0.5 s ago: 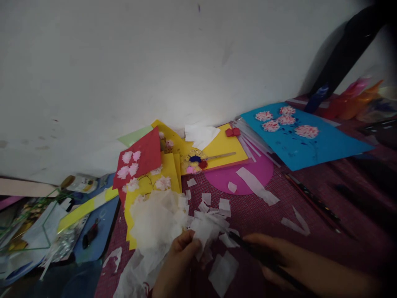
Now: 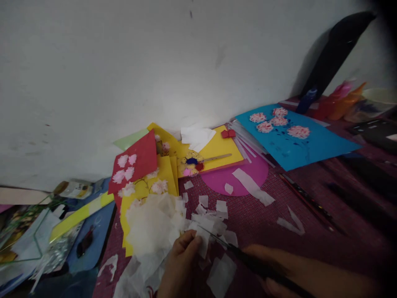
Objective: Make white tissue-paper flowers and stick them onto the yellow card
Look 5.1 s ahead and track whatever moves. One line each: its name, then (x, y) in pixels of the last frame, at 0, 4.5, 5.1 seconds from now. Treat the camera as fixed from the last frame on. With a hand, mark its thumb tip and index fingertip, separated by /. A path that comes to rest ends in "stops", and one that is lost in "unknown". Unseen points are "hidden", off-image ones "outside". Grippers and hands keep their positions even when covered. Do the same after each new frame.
rectangular white tissue piece: (221, 276) (194, 244) (202, 251)
left hand: (201, 237)/(203, 245) (197, 245)/(196, 241) (205, 236)/(206, 243)

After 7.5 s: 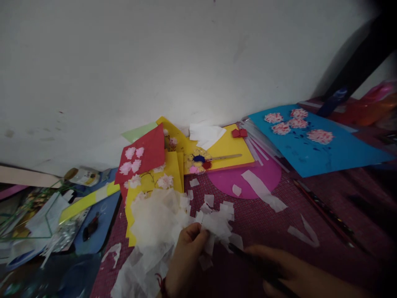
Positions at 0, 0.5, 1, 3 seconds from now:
black-handled scissors: (244, 257) (246, 248) (245, 263) outside
rectangular white tissue piece: (208, 238) (199, 236) hidden hidden
long white tissue strip: (264, 190) (264, 190) (264, 190) (277, 196)
left hand: (210, 229)/(211, 240) (201, 235)/(198, 224) (203, 247)/(206, 219) (267, 189)/(269, 193)
right hand: (264, 288)/(242, 260) (263, 278)/(247, 263) (259, 277)/(248, 275) outside

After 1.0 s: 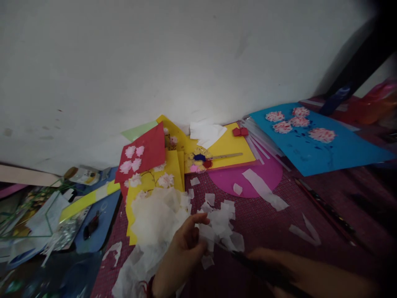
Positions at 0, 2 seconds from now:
black-handled scissors: (247, 262) outside
long white tissue strip: (265, 190) (278, 195)
left hand: (204, 246)/(207, 218) (268, 188)/(271, 192)
right hand: (262, 276)/(249, 273) outside

